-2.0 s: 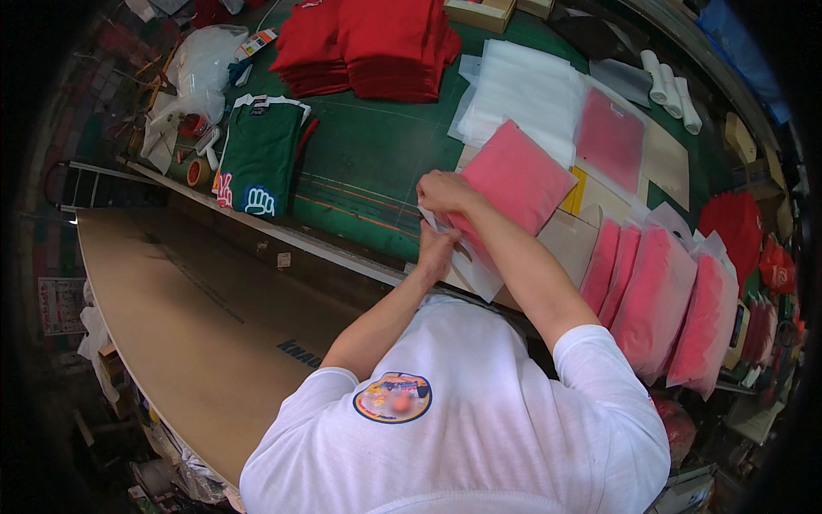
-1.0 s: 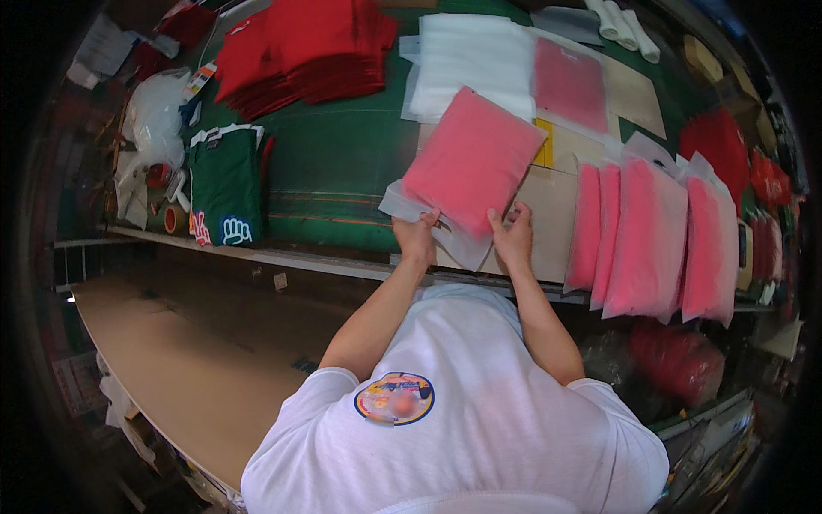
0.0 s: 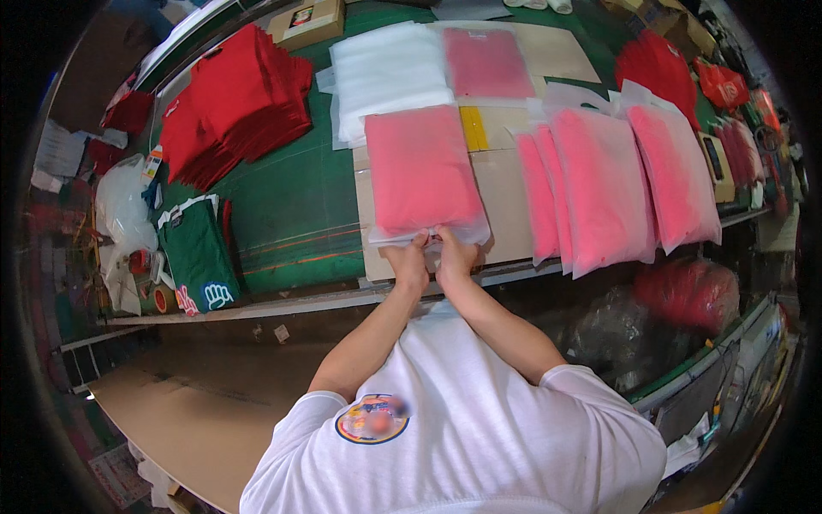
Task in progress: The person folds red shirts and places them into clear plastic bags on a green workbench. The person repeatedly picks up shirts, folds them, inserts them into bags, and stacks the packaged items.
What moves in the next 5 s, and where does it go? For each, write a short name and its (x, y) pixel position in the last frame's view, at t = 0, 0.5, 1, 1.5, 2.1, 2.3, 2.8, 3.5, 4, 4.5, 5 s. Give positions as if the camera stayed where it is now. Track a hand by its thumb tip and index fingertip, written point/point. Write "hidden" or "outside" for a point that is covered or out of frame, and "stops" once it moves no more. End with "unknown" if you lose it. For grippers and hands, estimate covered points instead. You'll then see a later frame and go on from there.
left hand: (426, 232)/(403, 219) (416, 230)/(395, 216) (401, 229)/(382, 217) (379, 232)/(358, 226) (377, 234)/(358, 229) (406, 233)/(392, 228) (417, 229)/(399, 228) (416, 235)/(392, 230) (424, 234)/(404, 227) (427, 238)/(406, 231) (425, 238)/(403, 236)
right hand: (439, 225)/(449, 220) (447, 224)/(461, 219) (459, 229)/(482, 228) (468, 232)/(478, 227) (461, 237)/(474, 222) (448, 235)/(460, 222) (444, 236)/(450, 223) (431, 224)/(449, 203) (430, 227)/(435, 200) (432, 233)/(435, 201) (434, 236)/(436, 202)

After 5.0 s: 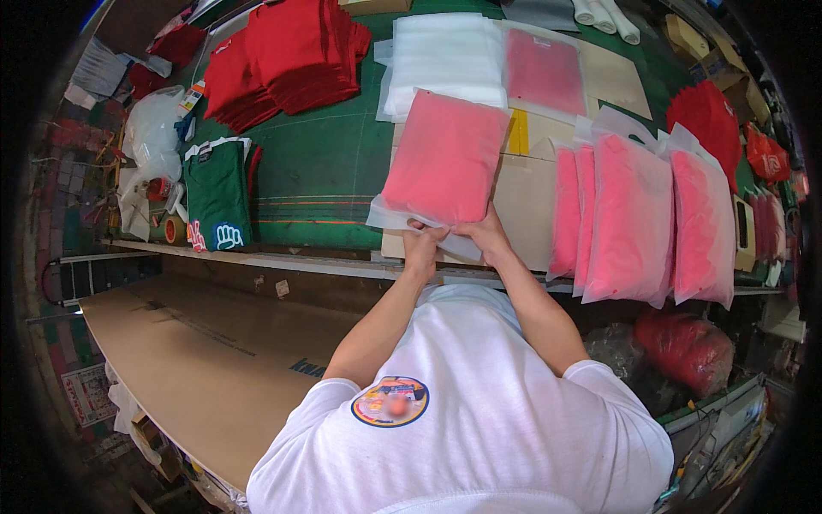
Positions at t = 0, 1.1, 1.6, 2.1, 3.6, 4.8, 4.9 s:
red shirt packed in a frosted bag: (442, 170) (446, 172) (450, 170) (446, 185) (437, 189) (462, 180) (509, 173)
left hand: (446, 227)/(425, 220) (392, 208)/(375, 204) (386, 209)/(366, 200) (362, 170)/(355, 149) (433, 198)/(429, 171) (430, 198)/(409, 164) (465, 195)/(442, 148)
right hand: (455, 228)/(466, 195) (478, 237)/(489, 215) (488, 234)/(494, 211) (541, 193)/(546, 168) (439, 198)/(442, 173) (466, 223)/(501, 188) (510, 222)/(552, 186)

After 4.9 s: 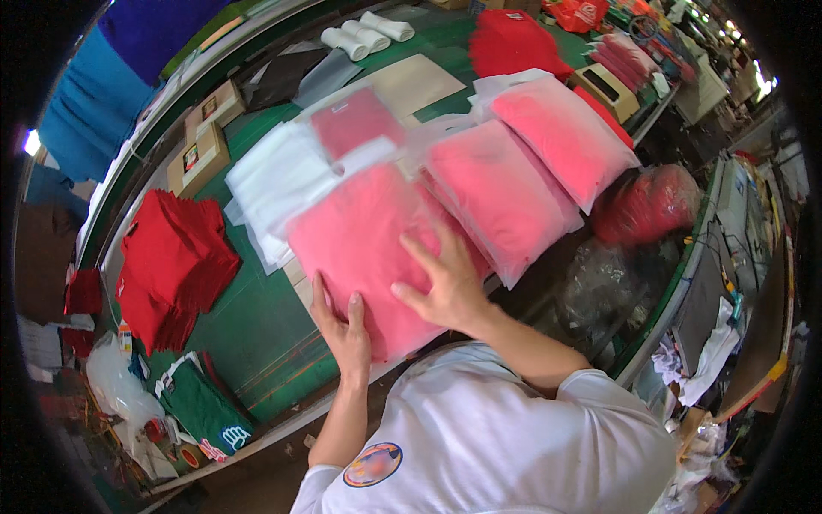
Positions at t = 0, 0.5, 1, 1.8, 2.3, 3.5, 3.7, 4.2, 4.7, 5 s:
red shirt packed in a frosted bag: (375, 251) (505, 166) (512, 156) (490, 159) stops
folded red sweatshirt: (604, 116) (604, 116) (604, 116) (604, 116) (589, 125) (620, 161) (622, 167) (674, 163) (628, 210) (487, 316)
left hand: (358, 294)/(317, 273) (504, 199)/(456, 169) (506, 195)/(456, 171) (641, 172)/(640, 149) (608, 176)/(604, 149) (609, 186)/(585, 179) (603, 179)/(577, 176) (661, 189)/(640, 161) (604, 274)/(570, 234) (418, 369)/(384, 350)
right hand: (401, 286)/(409, 235) (522, 172)/(524, 141) (538, 157)/(532, 132) (625, 137)/(621, 127) (612, 145)/(611, 130) (631, 157)/(614, 136) (637, 162)/(620, 141) (690, 181)/(683, 151) (662, 223)/(650, 153) (537, 299)/(514, 212)

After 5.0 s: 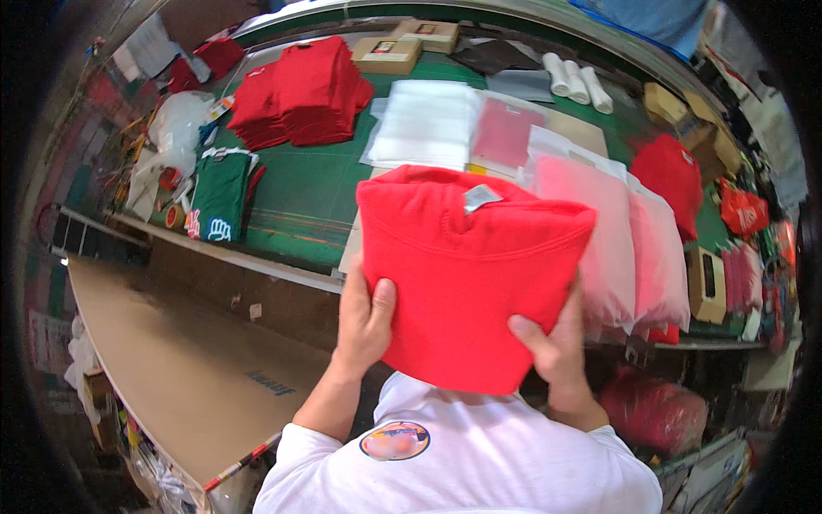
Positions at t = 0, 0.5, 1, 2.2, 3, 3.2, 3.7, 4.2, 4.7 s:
folded red sweatshirt: (469, 276) (400, 231) (429, 231) (425, 229) (425, 229) (425, 229) (428, 229) (423, 203) (429, 230)
frosted plastic bag with handle slot: hidden (420, 121) (420, 121) (414, 114) (335, 207) (331, 198) stops
left hand: (389, 277)/(383, 247) (361, 224)/(360, 209) (403, 212)/(399, 203) (370, 149)/(368, 152) (295, 247)/(292, 246) (309, 228)/(302, 222) (415, 183)/(421, 190) (378, 241)/(383, 221) (401, 247)/(391, 246)
right hand: (513, 323)/(555, 251) (439, 231)/(464, 207) (468, 226)/(488, 213) (423, 172)/(432, 157) (405, 231)/(411, 217) (458, 224)/(475, 214) (469, 197)/(476, 199) (449, 254)/(461, 237) (452, 253)/(475, 246)

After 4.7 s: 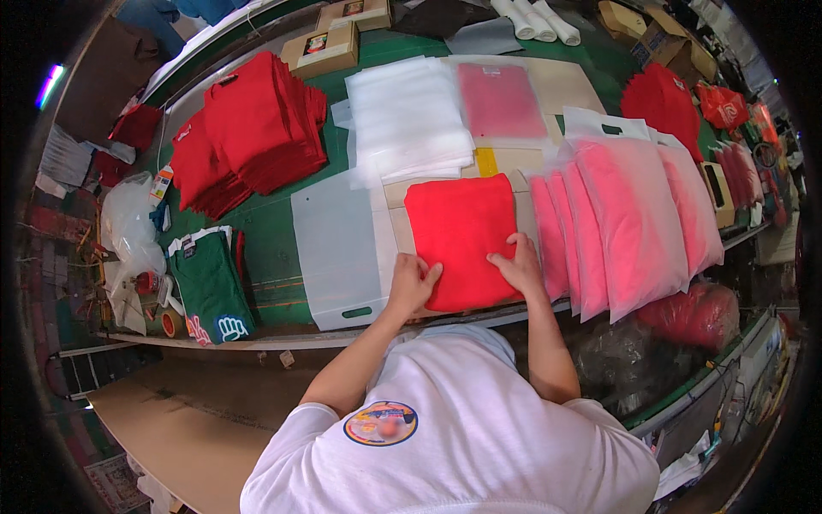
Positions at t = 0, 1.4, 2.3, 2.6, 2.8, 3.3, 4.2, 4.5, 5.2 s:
folded red sweatshirt: (465, 242) (457, 243) (448, 251) (450, 259) (456, 256) (458, 250) (473, 283) (474, 287) (478, 293)
frosted plastic bag with handle slot: (343, 247) (343, 247) (343, 247) (343, 247) (343, 250) (347, 248) (358, 237) stops
left hand: (436, 265)/(423, 266) (440, 215)/(415, 229) (408, 236)/(413, 221) (394, 250)/(392, 236) (360, 316)/(362, 302) (367, 311)/(364, 311) (401, 266)/(408, 255) (406, 263)/(415, 244) (418, 261)/(426, 240)
right hand: (491, 253)/(510, 235) (438, 259)/(458, 205) (444, 257)/(431, 216) (449, 266)/(432, 226) (458, 261)/(444, 218) (462, 253)/(453, 206) (483, 294)/(459, 248) (485, 296)/(460, 251) (487, 304)/(463, 258)

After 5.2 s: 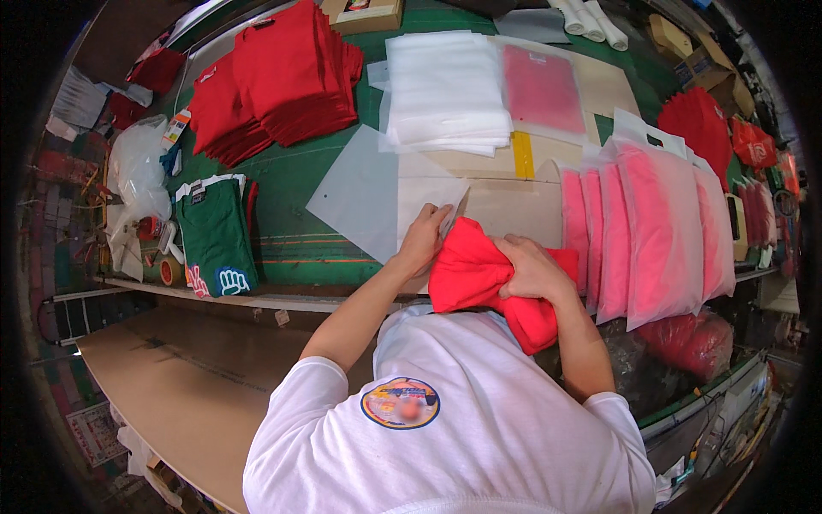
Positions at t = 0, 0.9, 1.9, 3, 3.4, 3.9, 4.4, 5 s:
folded red sweatshirt: (501, 278) (487, 277) (492, 263) (486, 256) (482, 261) (486, 245) (483, 237) (473, 233)
frosted plastic bag with handle slot: (383, 199) (385, 198) (393, 194) (362, 222) (371, 210) (448, 151) (444, 158) (444, 160)
left hand: (438, 235)/(450, 215) (451, 230)/(449, 212) (437, 254)/(460, 211) (429, 193)/(426, 192) (447, 195)/(444, 193) (452, 246)/(444, 223) (444, 245)/(441, 231) (472, 264)/(450, 255)
right hand: (505, 290)/(488, 239) (498, 288)/(471, 248) (491, 268)/(492, 223) (471, 255)/(471, 211) (459, 266)/(455, 227) (479, 240)/(496, 214) (477, 225)/(498, 206) (509, 264)/(522, 247)

